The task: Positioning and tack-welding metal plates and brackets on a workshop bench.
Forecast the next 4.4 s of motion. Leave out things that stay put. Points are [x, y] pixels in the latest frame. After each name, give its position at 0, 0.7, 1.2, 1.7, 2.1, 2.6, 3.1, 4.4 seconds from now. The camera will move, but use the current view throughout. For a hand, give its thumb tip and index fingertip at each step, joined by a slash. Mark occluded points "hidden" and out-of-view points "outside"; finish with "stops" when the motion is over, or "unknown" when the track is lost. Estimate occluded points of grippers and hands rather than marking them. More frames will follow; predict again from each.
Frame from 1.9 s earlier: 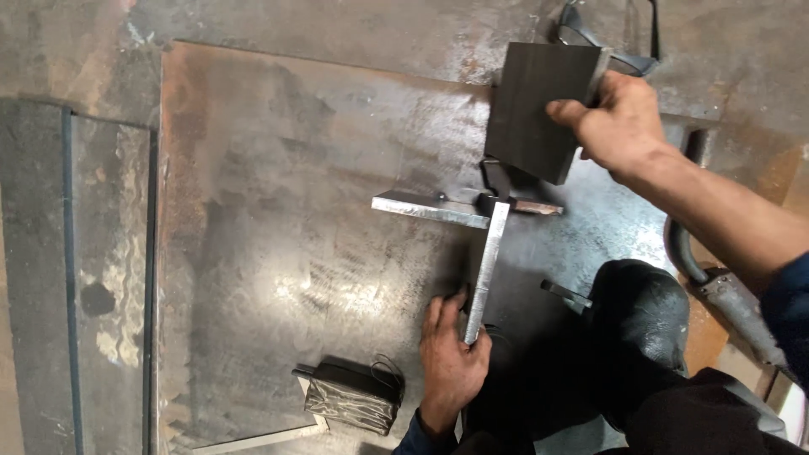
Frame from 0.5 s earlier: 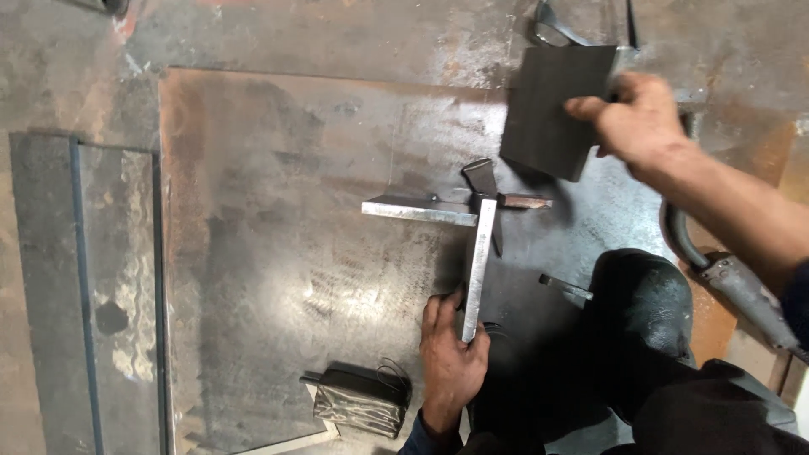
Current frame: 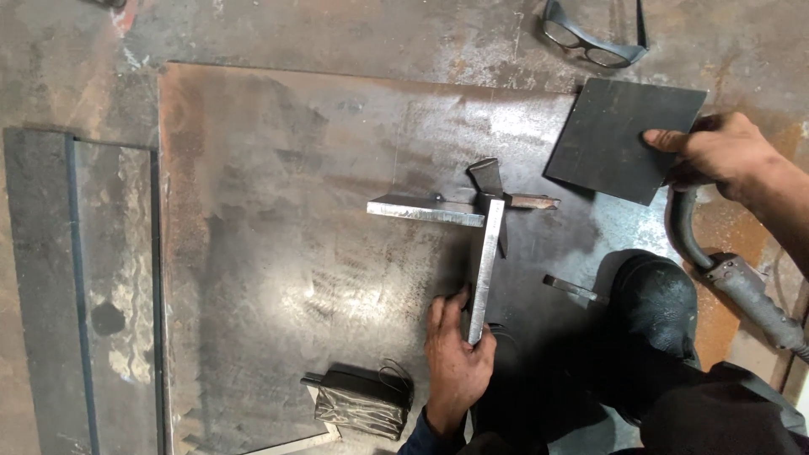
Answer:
left hand: [484, 327]/[466, 290] [480, 328]/[463, 292] [479, 331]/[462, 291] [483, 331]/[471, 288] [483, 333]/[472, 286] [481, 330]/[470, 285] [482, 335]/[474, 291] [512, 338]/[495, 309]
right hand: [649, 137]/[668, 148] [470, 172]/[477, 154] [469, 178]/[481, 166] [469, 172]/[485, 163] [469, 173]/[493, 167] [474, 166]/[496, 158] [645, 179]/[665, 163] [612, 147]/[653, 109]

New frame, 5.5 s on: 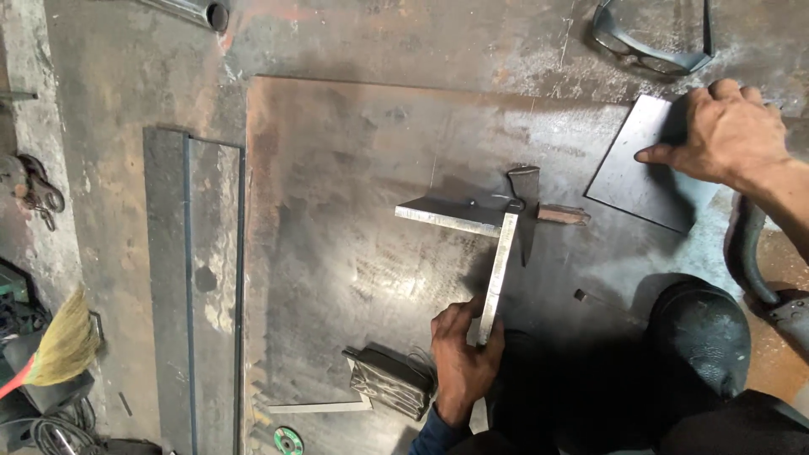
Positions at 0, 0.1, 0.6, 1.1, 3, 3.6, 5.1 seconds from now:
square steel plate: [655, 164] [653, 171] [645, 194] [639, 234] hidden [651, 258] [608, 279]
left hand: [496, 324]/[480, 300] [496, 324]/[480, 300] [494, 323]/[478, 298] [490, 324]/[476, 296] [617, 330]/[616, 298] [640, 291]/[616, 259] [642, 438]/[635, 419]
right hand: [639, 160]/[708, 107] [636, 163]/[704, 112] [634, 180]/[706, 144] [667, 237]/[733, 232] unknown

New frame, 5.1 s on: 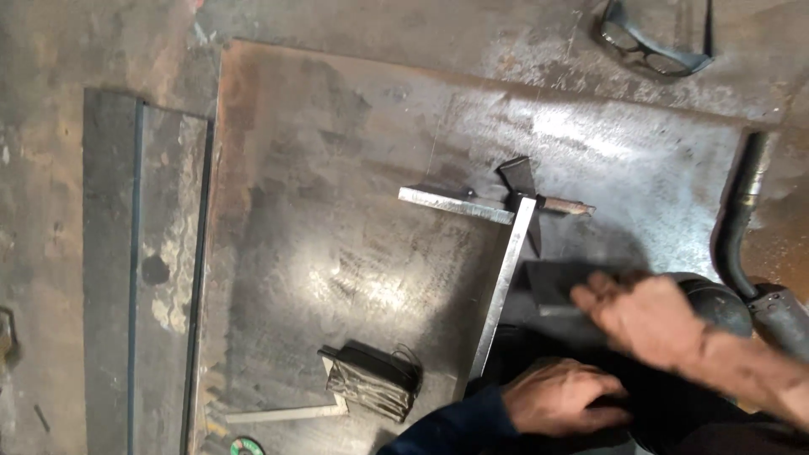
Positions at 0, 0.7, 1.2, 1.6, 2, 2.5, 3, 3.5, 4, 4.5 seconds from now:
square steel plate: [575, 288] [598, 296] [604, 312] [608, 292] [610, 302] [605, 325] [585, 291] [575, 292] [560, 293] [566, 295]
dark notched, pointed metal bracket: [522, 190] [522, 190] [522, 190] [522, 190] [522, 190] [530, 209] [527, 194] stops
left hand: [601, 435]/[593, 417] [503, 363]/[487, 322] [514, 373]/[502, 325] [513, 373]/[499, 323] [506, 201]/[494, 177] [542, 169]/[513, 157] [530, 172]/[526, 144] [529, 174]/[526, 156] [530, 173]/[531, 156] [532, 169]/[532, 151]
right hand: [609, 308]/[591, 283] [626, 318]/[612, 298] [642, 333]/[613, 306] [653, 322]/[615, 293] [637, 338]/[607, 307] [651, 349]/[624, 325] [608, 309]/[614, 297] [590, 308]/[605, 297] [587, 344]/[575, 315] [593, 344]/[575, 310]

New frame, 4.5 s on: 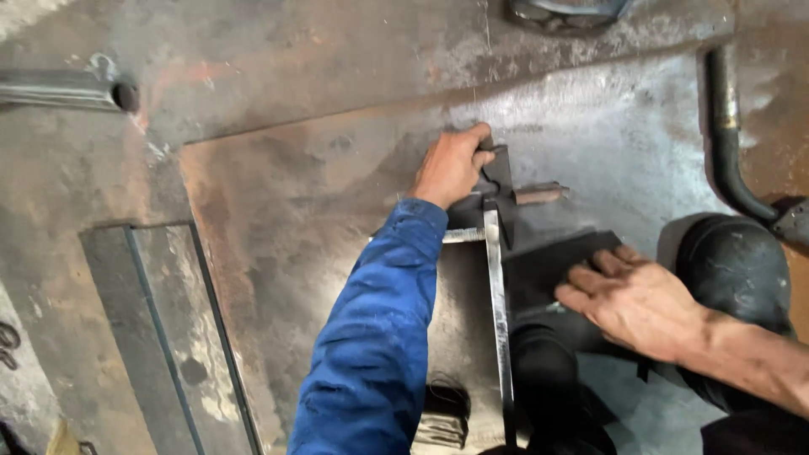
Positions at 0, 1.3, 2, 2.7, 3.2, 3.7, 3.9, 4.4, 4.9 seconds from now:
square steel plate: [562, 272] [563, 280] [597, 280] [608, 299] [610, 302] [655, 292] stops
dark notched, pointed metal bracket: [501, 187] [474, 34] [467, 5] [473, 2] [449, 78] [584, 383] [578, 359] [519, 239] [508, 231]
left hand: [493, 160]/[487, 143] [483, 118]/[480, 97] [481, 77]/[469, 67] [487, 80]/[469, 66] [417, 81]/[401, 96] [504, 378]/[489, 372] [536, 352]/[523, 344] [530, 359]/[482, 320] [514, 357]/[489, 316]
right hand: [606, 312]/[578, 284] [609, 300]/[593, 271] [627, 296]/[625, 267] [643, 310]/[661, 290] [640, 313]/[657, 292] [599, 344]/[607, 290] [580, 355]/[578, 327] [536, 274]/[538, 266] [548, 276]/[544, 261]

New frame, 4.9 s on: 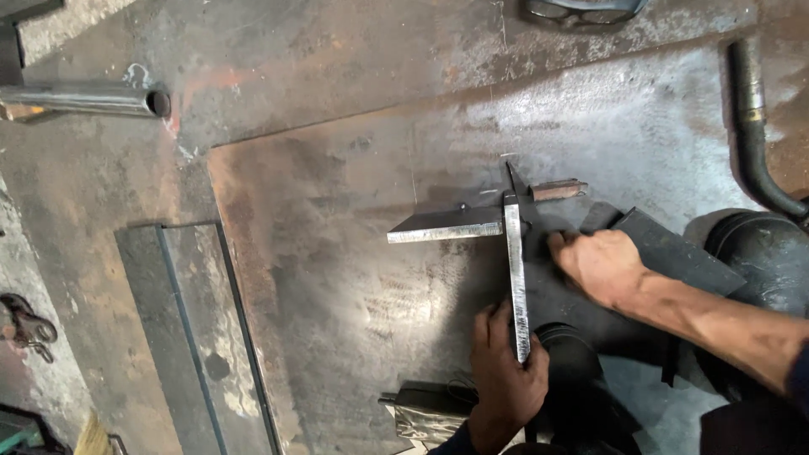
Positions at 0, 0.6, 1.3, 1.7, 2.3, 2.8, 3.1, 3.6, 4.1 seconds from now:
square steel plate: [670, 263] [641, 278] [585, 288] [587, 276] [596, 324] [587, 318] [601, 306] [605, 304] [610, 327]
dark notched, pointed metal bracket: [525, 212] [506, 195] stops
left hand: [531, 338]/[506, 297] [536, 339]/[511, 297] [526, 333]/[505, 294] [524, 331]/[503, 294] [531, 336]/[507, 293] [528, 336]/[504, 296] [529, 336]/[505, 297] [528, 339]/[501, 302] [532, 369]/[496, 334]
right hand: [566, 261]/[563, 246] [648, 264]/[697, 241] [596, 290]/[624, 280] [599, 286]/[629, 281] [610, 308]/[626, 290] [593, 315]/[603, 299] [613, 302]/[647, 283] [629, 301]/[649, 279] [660, 299]/[664, 268]

